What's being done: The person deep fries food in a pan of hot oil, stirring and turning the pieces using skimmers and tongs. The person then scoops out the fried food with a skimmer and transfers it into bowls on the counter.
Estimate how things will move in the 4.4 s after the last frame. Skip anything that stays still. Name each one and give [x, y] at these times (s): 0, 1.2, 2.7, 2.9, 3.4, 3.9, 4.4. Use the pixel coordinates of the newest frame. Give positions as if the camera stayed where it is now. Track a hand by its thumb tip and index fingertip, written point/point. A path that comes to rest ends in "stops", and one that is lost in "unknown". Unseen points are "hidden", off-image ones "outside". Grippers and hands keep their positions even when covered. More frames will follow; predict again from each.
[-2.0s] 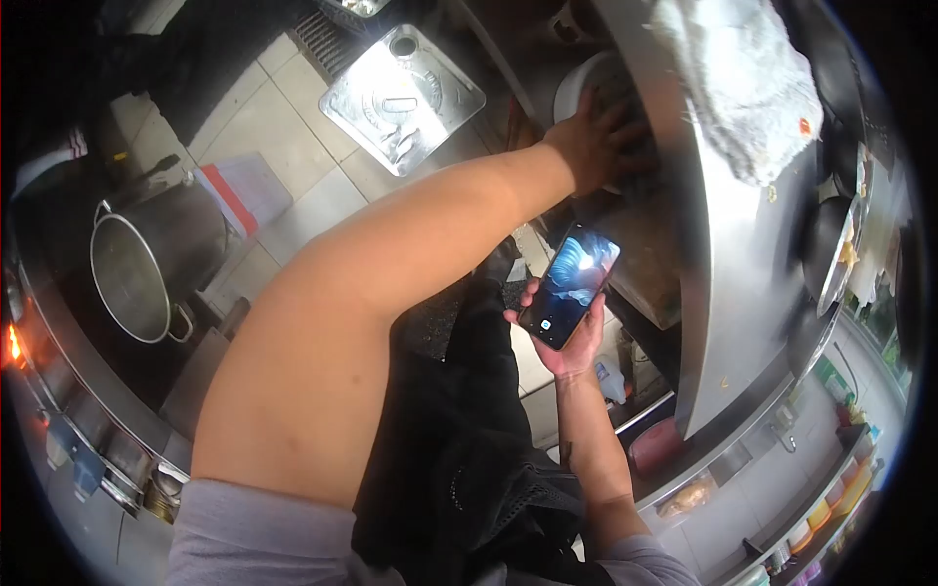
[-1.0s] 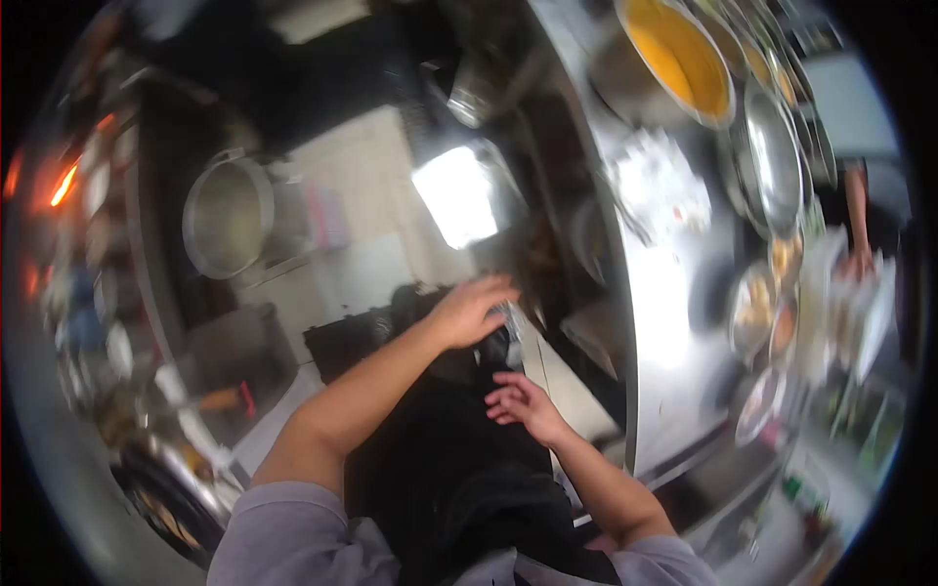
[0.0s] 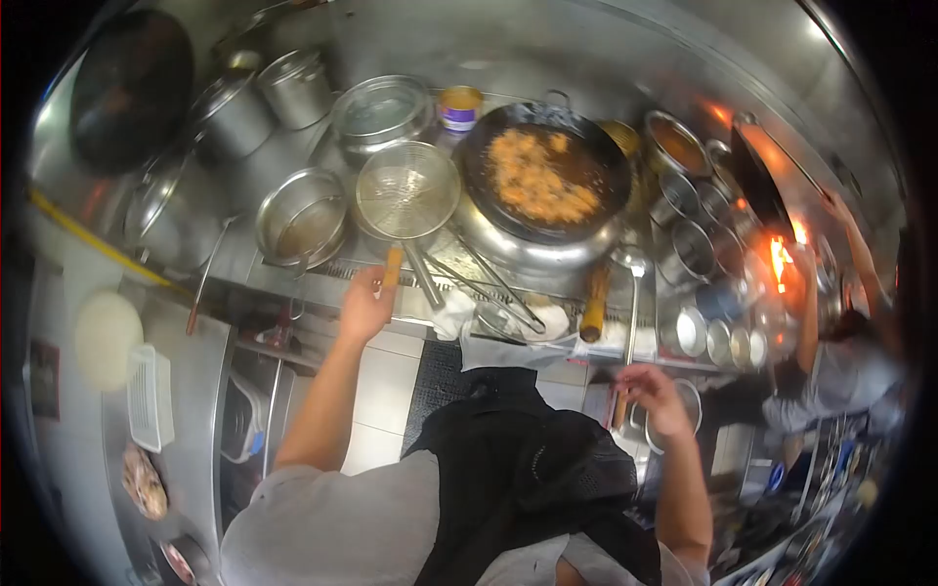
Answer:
wire spider skimmer with wooden handle: [407, 192] [356, 166] [557, 119] [582, 127] [568, 137] [599, 170] [556, 175]
fine mesh strainer with metal handle: [305, 220] [295, 215] [616, 147] [606, 141] [649, 108] [683, 96] [630, 36]
left hand: [389, 283]/[382, 265] [397, 311]/[400, 306] [487, 193]/[492, 171] [490, 206]/[495, 174] [460, 219]/[463, 181] [535, 259]/[548, 213] [463, 270]/[479, 229]
right hand: [631, 392]/[626, 369] [304, 305]/[299, 305] [623, 253]/[628, 230] [631, 258]/[629, 231] [664, 255]/[662, 220] [680, 200]/[682, 171] [636, 176]/[637, 143]

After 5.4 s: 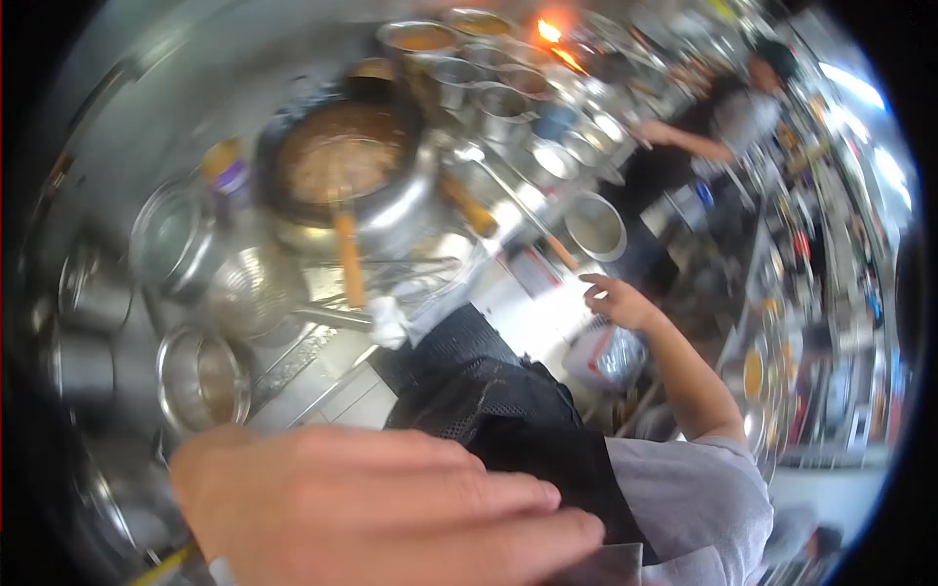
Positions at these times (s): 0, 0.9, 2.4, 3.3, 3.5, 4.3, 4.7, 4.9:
small steel bowl with starch: hidden [723, 481] [723, 481] [713, 398] [683, 321] [297, 286] [301, 195] [300, 172]
long metal tongs: [396, 272] [396, 272] [396, 272] [396, 272] [396, 272] [384, 265] [427, 218] [499, 94]
pale starch-coated food pieces: hidden [725, 483] [725, 483] [717, 392] [684, 307] [277, 274] [285, 180] [292, 153]
left hand: outside/[593, 560] [760, 466]/[755, 461] unknown
right hand: [588, 300]/[583, 276] [689, 509]/[688, 501] unknown

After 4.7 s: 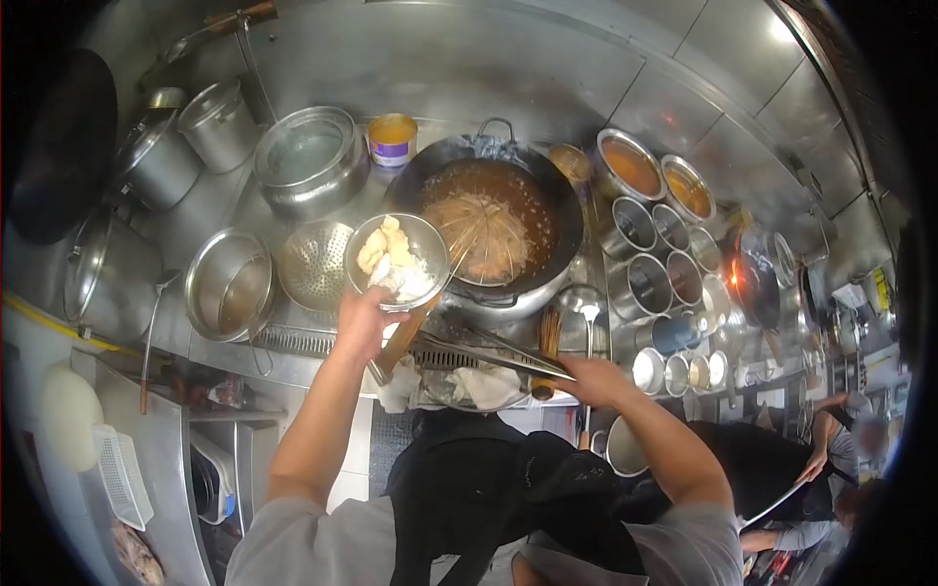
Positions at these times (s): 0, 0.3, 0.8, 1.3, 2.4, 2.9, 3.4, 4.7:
small steel bowl with starch: [397, 262] [416, 237] [441, 198] [420, 196] [427, 207] [425, 220] [425, 209] [395, 217]
long metal tongs: [495, 353] [651, 307] [579, 207] [607, 171] [561, 220] [569, 197] [552, 218] [565, 179]
pale starch-coated food pieces: [385, 248] [401, 228] [428, 197] [415, 188] [495, 185] stops
left hand: [383, 292]/[376, 262] [404, 264]/[384, 227] [433, 199]/[408, 185] [396, 178]/[384, 180] [401, 186]/[395, 183] [394, 199]/[388, 208] [405, 189]/[384, 184] [373, 205]/[353, 203]
right hand: [561, 382]/[565, 359] [701, 366]/[706, 333] [623, 232]/[619, 213] [647, 210]/[650, 182] [628, 218]/[612, 187] [619, 216]/[616, 199] [618, 227]/[606, 188] [633, 205]/[623, 164]

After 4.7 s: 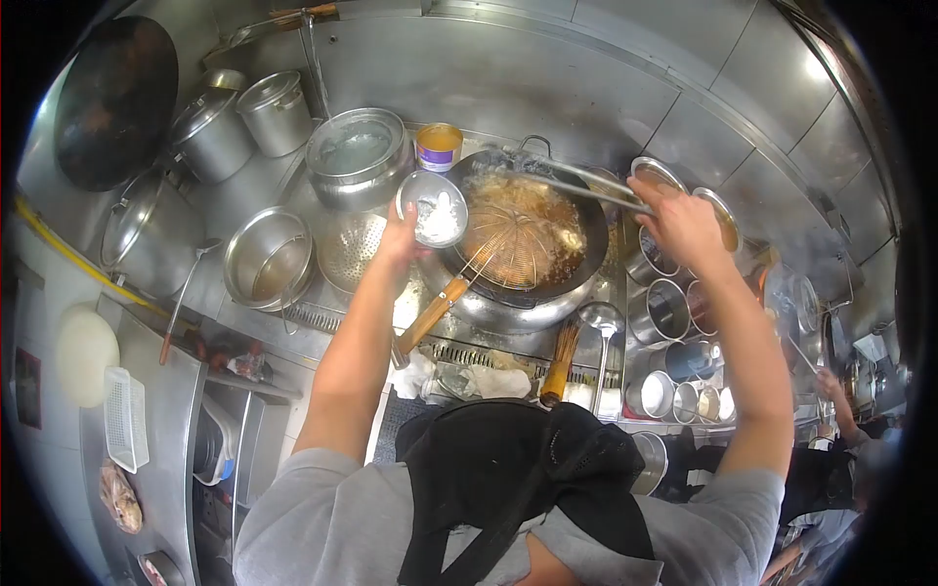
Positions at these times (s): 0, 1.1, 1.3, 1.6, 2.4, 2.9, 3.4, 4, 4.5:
small steel bowl with starch: [431, 209] [473, 215] [472, 216] [487, 219] [387, 266] [297, 209] [186, 376] [200, 278] [228, 256]
long metal tongs: [577, 182] [604, 205] [615, 199] [563, 221] [617, 381] [485, 220] [346, 155] [406, 201] [519, 294]
left hand: [413, 198]/[395, 195] [455, 202]/[440, 196] [457, 202]/[437, 193] [475, 204]/[456, 188] [365, 259]/[373, 260] [255, 222]/[281, 214] [159, 386]/[174, 380] [167, 290]/[188, 285] [192, 267]/[217, 257]
right hand: [644, 215]/[637, 177] [654, 240]/[658, 220] [674, 230]/[668, 193] [646, 240]/[636, 215] [631, 443]/[630, 428] [526, 294]/[531, 251] [344, 167]/[356, 159] [355, 199]/[368, 188] [553, 405]/[571, 373]

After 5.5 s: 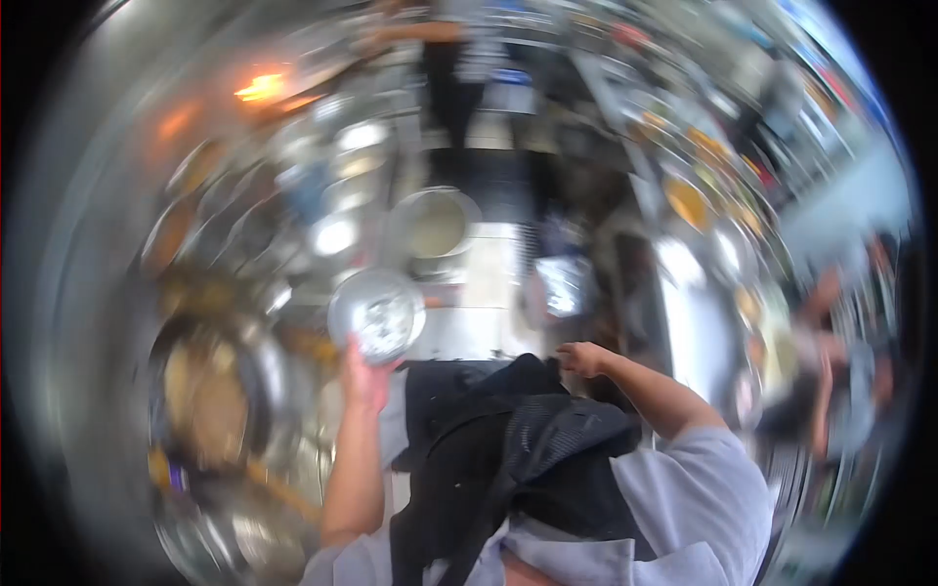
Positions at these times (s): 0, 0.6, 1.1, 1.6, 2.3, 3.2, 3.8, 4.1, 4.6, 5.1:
small steel bowl with starch: [377, 315] [669, 330] [722, 322] [722, 322] hidden hidden hidden hidden hidden hidden
orange-pink block of food: hidden [777, 357] [764, 346] [685, 333] [419, 289] [303, 470] [268, 537] stops
white hand towel: hidden hidden hidden [385, 419] [385, 419] [385, 419] [385, 419] [387, 433] [412, 419] [391, 402]
left hand: [349, 330]/[372, 318] [683, 315]/[671, 309] [700, 325]/[691, 313] [372, 398]/[348, 383] [303, 503]/[261, 492] [378, 542]/[366, 552] [431, 517]/[415, 516] [392, 473]/[377, 474] [458, 446]/[461, 441] [389, 423]/[387, 415]
right hand: [561, 365]/[555, 348] [701, 426]/[699, 418] [759, 350]/[768, 343] [762, 325]/[762, 322] [413, 303]/[390, 267] [297, 481]/[262, 498] [277, 567]/[250, 548] [368, 538]/[342, 543] [393, 408]/[394, 420] [404, 434]/[395, 428]

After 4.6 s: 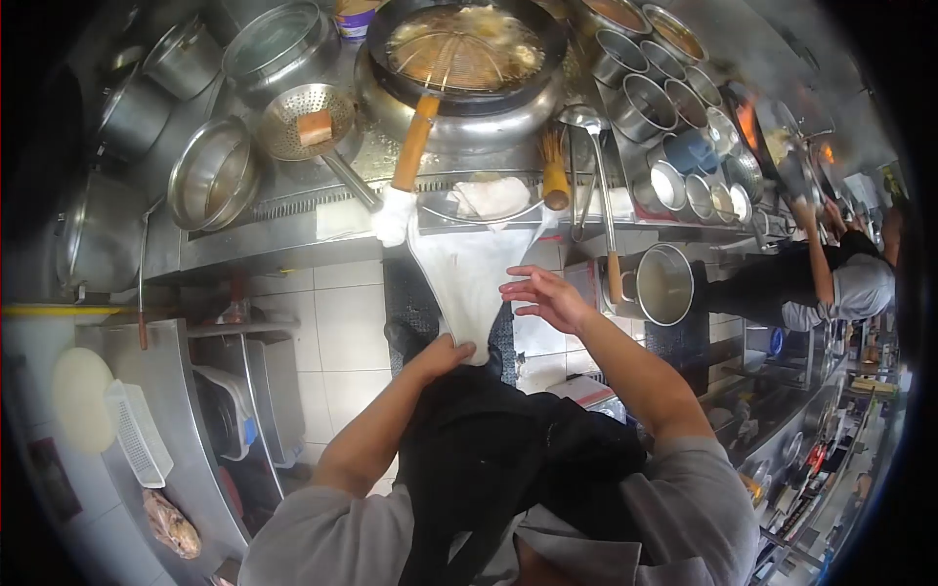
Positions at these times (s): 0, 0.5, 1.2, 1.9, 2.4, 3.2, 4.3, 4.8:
fine mesh strainer with metal handle: [214, 176] [214, 176] [214, 176] outside [546, 16] outside outside [465, 15]
white hand towel: [469, 278] [484, 254] [475, 263] [475, 263] [475, 263] [475, 263] hidden hidden
pale starch-coated food pieces: [484, 28] [484, 28] [484, 28] [484, 28] [484, 28] [484, 28] [484, 28] [442, 14]
left hand: [465, 338]/[467, 340] [490, 258]/[499, 254] [315, 350]/[315, 339] [343, 163]/[341, 131] [354, 108]/[364, 75] [376, 133]/[372, 94] [385, 103]/[379, 72] [389, 90]/[381, 61]
right hand: [533, 265]/[510, 267] [489, 278]/[488, 265] [215, 191]/[223, 165] [478, 27]/[476, 14] [574, 124]/[585, 82] [527, 56]/[535, 26] [613, 68]/[600, 36] [572, 64]/[558, 48]

